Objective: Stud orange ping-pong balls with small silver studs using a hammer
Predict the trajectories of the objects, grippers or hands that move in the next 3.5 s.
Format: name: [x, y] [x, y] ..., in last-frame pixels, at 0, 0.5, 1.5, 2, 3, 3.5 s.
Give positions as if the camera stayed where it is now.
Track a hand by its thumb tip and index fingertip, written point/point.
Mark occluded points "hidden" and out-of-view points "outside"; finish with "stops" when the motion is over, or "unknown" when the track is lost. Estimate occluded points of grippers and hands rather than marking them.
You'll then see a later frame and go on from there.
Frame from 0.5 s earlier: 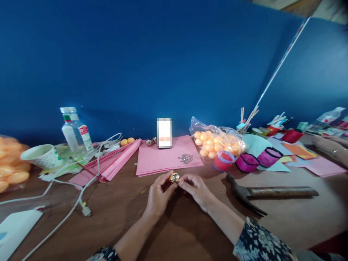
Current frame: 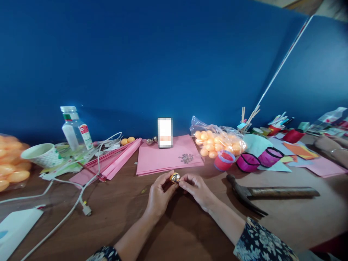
right hand: [180, 183]/[181, 186] [179, 183]/[181, 187] [181, 183]/[182, 187] [180, 182]/[183, 185] [180, 185]/[180, 173] [180, 186]/[180, 174]

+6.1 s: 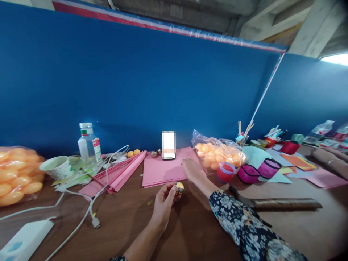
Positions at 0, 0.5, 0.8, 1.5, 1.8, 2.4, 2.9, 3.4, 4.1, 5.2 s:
left hand: [175, 188]/[177, 185] [174, 187]/[173, 178] [175, 189]/[171, 178] [180, 192]/[175, 180] stops
right hand: [181, 164]/[182, 164] [188, 178]/[187, 182] [187, 184]/[186, 184] [184, 188]/[184, 190] stops

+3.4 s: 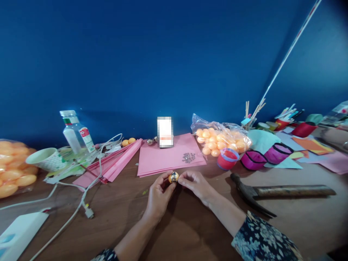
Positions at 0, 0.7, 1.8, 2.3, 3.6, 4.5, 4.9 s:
right hand: [179, 179]/[179, 183] [179, 179]/[180, 183] [179, 179]/[181, 183] [179, 179]/[181, 183] [178, 180]/[181, 182] [179, 177]/[180, 175] [178, 183]/[176, 176]

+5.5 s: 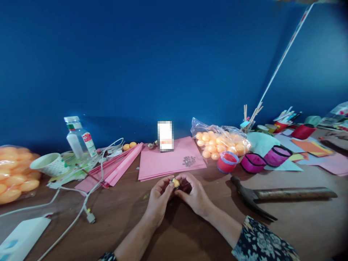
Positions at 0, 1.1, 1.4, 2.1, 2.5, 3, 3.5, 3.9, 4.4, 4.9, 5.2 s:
right hand: [176, 192]/[177, 181] [178, 188]/[176, 177] [177, 189]/[176, 176] [177, 190]/[177, 176] [178, 190]/[176, 174] [192, 165]/[189, 163] [197, 154]/[196, 154] [196, 156]/[194, 157] [185, 172]/[184, 173] [183, 179]/[183, 179] [183, 180]/[183, 180]

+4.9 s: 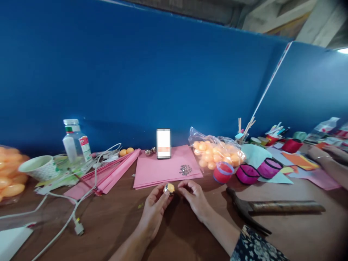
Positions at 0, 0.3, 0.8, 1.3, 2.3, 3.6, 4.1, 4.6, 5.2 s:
right hand: [179, 188]/[180, 188] [179, 189]/[180, 189] [178, 190]/[178, 192] [177, 191]/[178, 193] [180, 187]/[179, 191] [178, 189]/[178, 194] stops

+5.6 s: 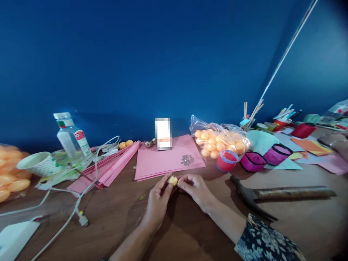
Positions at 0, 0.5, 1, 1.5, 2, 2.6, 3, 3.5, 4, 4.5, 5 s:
left hand: [172, 184]/[170, 172] [173, 185]/[170, 172] [170, 183]/[169, 172] [172, 184]/[171, 173] [171, 184]/[172, 175] [173, 185]/[173, 175] [172, 184]/[171, 173] [170, 182]/[170, 175] [168, 182]/[169, 173] [163, 182]/[166, 174] [163, 180]/[168, 178]
right hand: [178, 183]/[179, 185] [178, 184]/[180, 185] [179, 180]/[179, 182] [177, 186]/[176, 178] [179, 183]/[178, 177] [179, 181]/[177, 176] [178, 185]/[177, 175] [177, 186]/[174, 177] [199, 164]/[196, 160] [200, 171]/[194, 166] [280, 200]/[261, 186]

